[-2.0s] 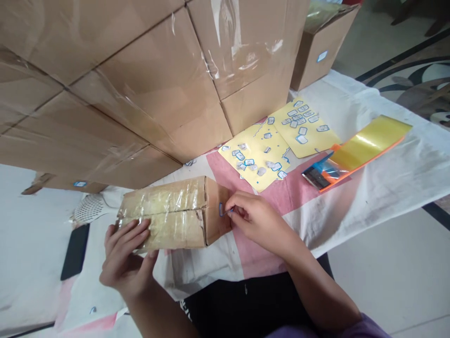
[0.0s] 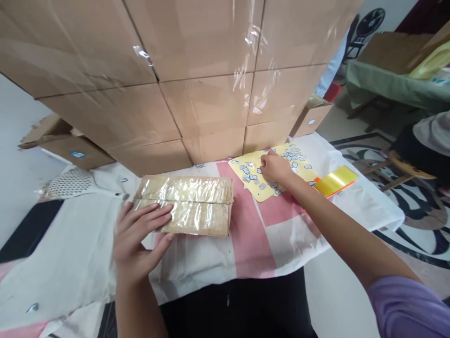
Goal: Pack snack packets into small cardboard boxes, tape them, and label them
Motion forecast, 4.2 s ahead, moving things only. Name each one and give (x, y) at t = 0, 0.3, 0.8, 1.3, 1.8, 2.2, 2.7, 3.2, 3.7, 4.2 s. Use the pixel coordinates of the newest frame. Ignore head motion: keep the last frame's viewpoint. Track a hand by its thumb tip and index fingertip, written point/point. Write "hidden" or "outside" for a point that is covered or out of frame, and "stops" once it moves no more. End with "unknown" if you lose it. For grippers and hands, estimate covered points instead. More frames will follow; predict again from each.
small blue-edged white label: hidden (253, 184) (238, 201) hidden hidden hidden (230, 203) (229, 205) (226, 204) (229, 199)
left hand: (172, 227)/(169, 220) (172, 224)/(171, 216) (173, 221)/(170, 214) (174, 221)/(170, 214) (174, 221)/(171, 211) (174, 220)/(170, 211) (169, 220)/(169, 211) (167, 219)/(168, 211) (168, 217)/(168, 207) (170, 216)/(167, 205)
right hand: (265, 167)/(263, 168) (252, 179)/(253, 184) (243, 205)/(241, 205) (240, 208)/(235, 211) (237, 207)/(231, 205) (237, 206)/(234, 206) (232, 232)/(229, 198) (234, 251)/(225, 210) (229, 244)/(225, 201) (233, 231)/(227, 201)

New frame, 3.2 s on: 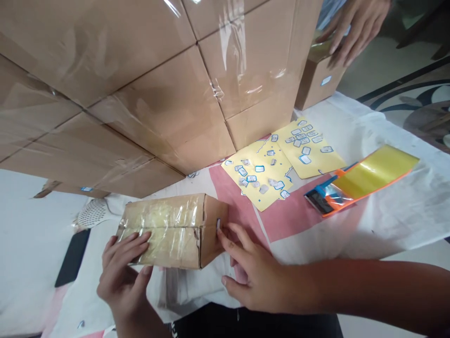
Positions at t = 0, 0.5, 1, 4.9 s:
small cardboard box with torn flaps: (74, 189) (74, 189) (74, 189) outside
left hand: (149, 254)/(147, 247) (150, 253)/(146, 244) (151, 251)/(145, 241) outside
right hand: (226, 285)/(214, 232) (220, 276)/(215, 220) (223, 261)/(214, 222) (187, 256)/(180, 204)

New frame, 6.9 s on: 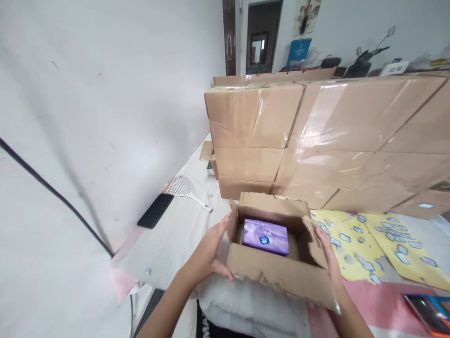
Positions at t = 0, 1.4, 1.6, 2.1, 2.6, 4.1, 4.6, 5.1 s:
small cardboard box with torn flaps: (278, 252) (283, 248) stops
orange and blue tape dispenser with yellow tape: (430, 312) (412, 315) (437, 310) hidden hidden (421, 290) stops
small blue-edged white label: hidden hidden hidden hidden hidden (397, 325) (368, 316) (346, 267)
left hand: (230, 288)/(227, 219) outside outside (304, 310)/(304, 318) (311, 329)/(308, 335) (357, 316)/(339, 270) (366, 312)/(355, 302) (269, 237)/(257, 219)
right hand: (308, 253)/(309, 230) (437, 333)/(392, 308) outside/(443, 323) unknown

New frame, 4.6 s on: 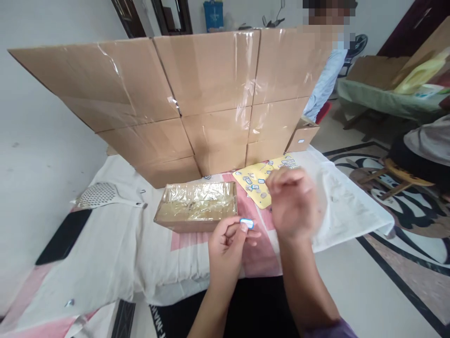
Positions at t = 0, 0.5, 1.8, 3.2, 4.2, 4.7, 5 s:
small cardboard box with torn flaps: (197, 206) (203, 204) (197, 204) (314, 142) stops
small cardboard box with notched flaps: (112, 150) (112, 150) (112, 150) (112, 150) (153, 235) (159, 235) (161, 235)
green snack packet: hidden hidden hidden hidden (95, 154) (110, 151) (99, 184)
small blue-edged white label: (247, 223) (246, 200) hidden (321, 151) stops
left hand: (245, 221)/(245, 219) (182, 202)/(170, 191) (175, 199)/(173, 190) (162, 208)/(154, 195) (117, 239)/(115, 253) (113, 158)/(108, 158) (94, 202)/(81, 194)
right hand: (293, 185)/(274, 191) (248, 202)/(251, 206) (240, 216)/(234, 204) unknown

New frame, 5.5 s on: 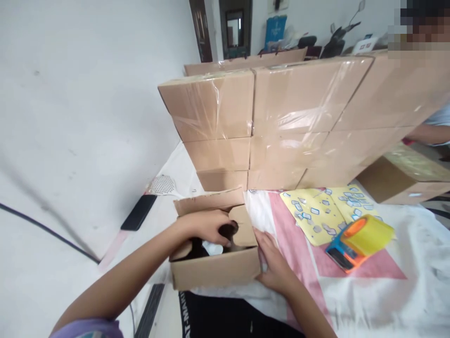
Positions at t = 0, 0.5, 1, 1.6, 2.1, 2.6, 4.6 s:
small cardboard box with notched flaps: (213, 242) (212, 233) (215, 232) (249, 262) (246, 249) (249, 243) (249, 243)
orange and blue tape dispenser with yellow tape: (360, 243) (360, 243) (360, 243) (360, 243) (360, 243) (362, 284) (399, 270)
green snack packet: (213, 247) (223, 239) (221, 234) stops
left hand: (227, 247)/(232, 236) (220, 232)/(223, 231) (197, 289)/(182, 230) (221, 279)/(214, 248) (242, 269)/(245, 259) outside/(310, 304) (238, 248)/(216, 225)
right hand: (251, 269)/(251, 229) (234, 256)/(237, 219) (236, 201)/(236, 187) (284, 229)/(275, 226) (383, 246)/(401, 240) (391, 300)/(364, 284) (362, 280)/(383, 260)

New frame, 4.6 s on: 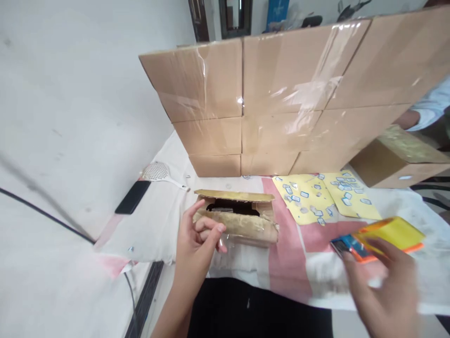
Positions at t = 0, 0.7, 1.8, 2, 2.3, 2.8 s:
small cardboard box with notched flaps: (237, 216) (233, 218) (238, 214) (234, 215) (226, 218) (228, 215)
strip of clear tape: (236, 240) (233, 221) (240, 210) (239, 216) hidden hidden
left hand: (223, 221)/(204, 202) (235, 212)/(225, 198) (231, 212)/(217, 207) (232, 242)/(235, 228) (231, 242)/(230, 236) (233, 238)/(233, 234)
right hand: (343, 251)/(365, 232) (254, 215)/(244, 205) (257, 218)/(246, 216) (257, 219)/(247, 216) (310, 208)/(299, 202) (306, 193)/(301, 196)

